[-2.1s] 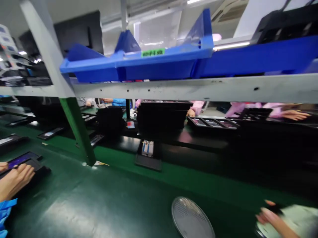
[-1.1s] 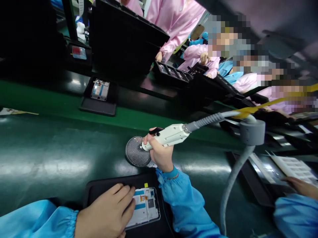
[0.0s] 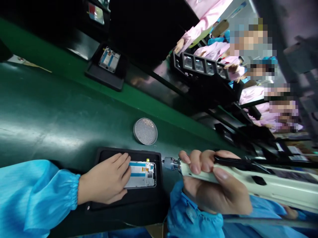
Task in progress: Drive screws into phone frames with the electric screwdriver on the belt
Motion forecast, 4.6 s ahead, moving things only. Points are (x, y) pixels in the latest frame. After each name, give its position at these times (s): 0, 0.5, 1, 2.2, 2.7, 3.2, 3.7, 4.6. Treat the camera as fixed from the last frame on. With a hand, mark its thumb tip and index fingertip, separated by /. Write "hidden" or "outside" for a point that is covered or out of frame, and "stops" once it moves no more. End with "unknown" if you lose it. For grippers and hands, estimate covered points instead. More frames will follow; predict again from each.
white electric screwdriver: (253, 180) (197, 164) (193, 163) (302, 176) (181, 150) (179, 153) (172, 155) (316, 173)
phone frame with blue strips: (135, 175) (135, 174) (135, 175) (135, 172) (135, 173) (135, 175) (134, 172) (152, 192)
left hand: (128, 190)/(130, 167) (129, 189)/(131, 167) (128, 190)/(131, 167) (124, 183)/(133, 163) (127, 185)/(130, 166) (129, 187)/(130, 167) (126, 185)/(130, 163) (142, 198)/(150, 193)
right hand: (214, 164)/(219, 155) (162, 156)/(165, 149) (159, 156)/(163, 149) (237, 152)/(244, 146) (157, 152)/(156, 143) (153, 153)/(155, 143) (153, 153)/(155, 147) (253, 151)/(267, 147)

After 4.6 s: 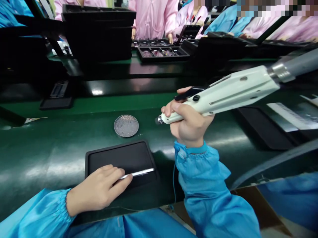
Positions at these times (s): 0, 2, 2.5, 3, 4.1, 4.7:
white electric screwdriver: (224, 95) (195, 100) (196, 100) (197, 98) (225, 88) (193, 91)
phone frame with blue strips: (130, 175) hidden hidden hidden (113, 169) (118, 90)
black foam tray: (121, 167) (121, 167) (121, 167) (121, 167) (113, 160) (115, 91)
right hand: (175, 104)/(183, 94) (164, 101)/(168, 96) (163, 103)/(169, 97) (165, 102)/(171, 96) (188, 90)/(198, 85) (180, 88)/(179, 90)

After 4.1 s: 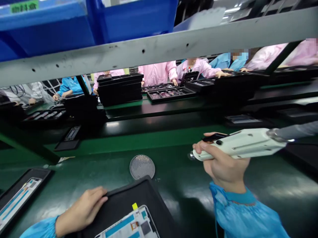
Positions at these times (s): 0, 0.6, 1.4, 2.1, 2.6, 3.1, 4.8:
white electric screwdriver: (238, 145) (207, 138) (193, 136) (191, 141) (189, 142) (187, 144) hidden
round metal screw dish: (142, 167) (142, 167) (143, 168) (146, 171) (147, 171) (148, 171) (147, 164)
phone frame with blue strips: (129, 226) (134, 129) (130, 133) stops
black foam tray: (130, 213) (132, 130) (128, 134) stops
stack of empty black trays: (82, 110) (82, 110) (82, 110) (82, 110) (82, 110) (82, 110) (95, 107)
left hand: (105, 196)/(109, 197) (125, 129)/(122, 129) (137, 180)/(134, 171) (139, 184)/(139, 177) (141, 187)/(140, 177) (141, 187)/(140, 176) (100, 118)/(101, 120)
right hand: (199, 142)/(209, 138) (192, 135)/(192, 135) (181, 139)/(184, 137) (178, 141)/(179, 141) unknown

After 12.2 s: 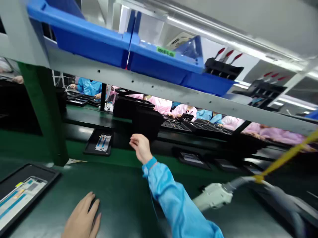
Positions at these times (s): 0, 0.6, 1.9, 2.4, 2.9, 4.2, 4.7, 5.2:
white electric screwdriver: (213, 197) (213, 197) hidden (280, 177) (217, 169) (163, 161) (171, 184) (165, 186)
phone frame with blue strips: (17, 200) (17, 200) hidden hidden outside outside outside outside
black foam tray: (21, 198) (21, 198) hidden hidden outside stops
left hand: (99, 212)/(100, 201) (111, 172)/(107, 170) unknown

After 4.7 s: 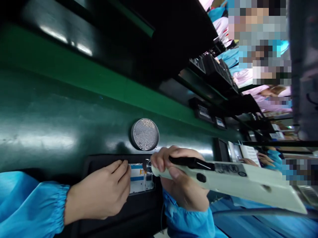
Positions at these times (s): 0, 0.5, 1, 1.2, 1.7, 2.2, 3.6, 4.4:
white electric screwdriver: (226, 178) (210, 175) (210, 184) (211, 184) outside outside outside (316, 162)
phone frame with blue strips: (133, 178) (134, 178) (135, 178) (136, 178) (151, 193) (160, 215) (151, 214) (127, 159)
black foam tray: (122, 188) (122, 188) (122, 188) (122, 188) (122, 188) (122, 188) (122, 188) (123, 164)
left hand: (126, 196)/(130, 177) (126, 195)/(132, 176) (128, 197)/(131, 179) (133, 194)/(132, 176) (136, 209)/(148, 194) (147, 235)/(153, 220) (141, 220)/(159, 211) (116, 137)/(115, 137)
right hand: (171, 167)/(178, 153) (162, 167)/(165, 156) (158, 170)/(162, 165) (157, 171)/(161, 166) (249, 152)/(257, 145) (308, 164)/(301, 160) (264, 153)/(272, 148) (270, 141)/(274, 137)

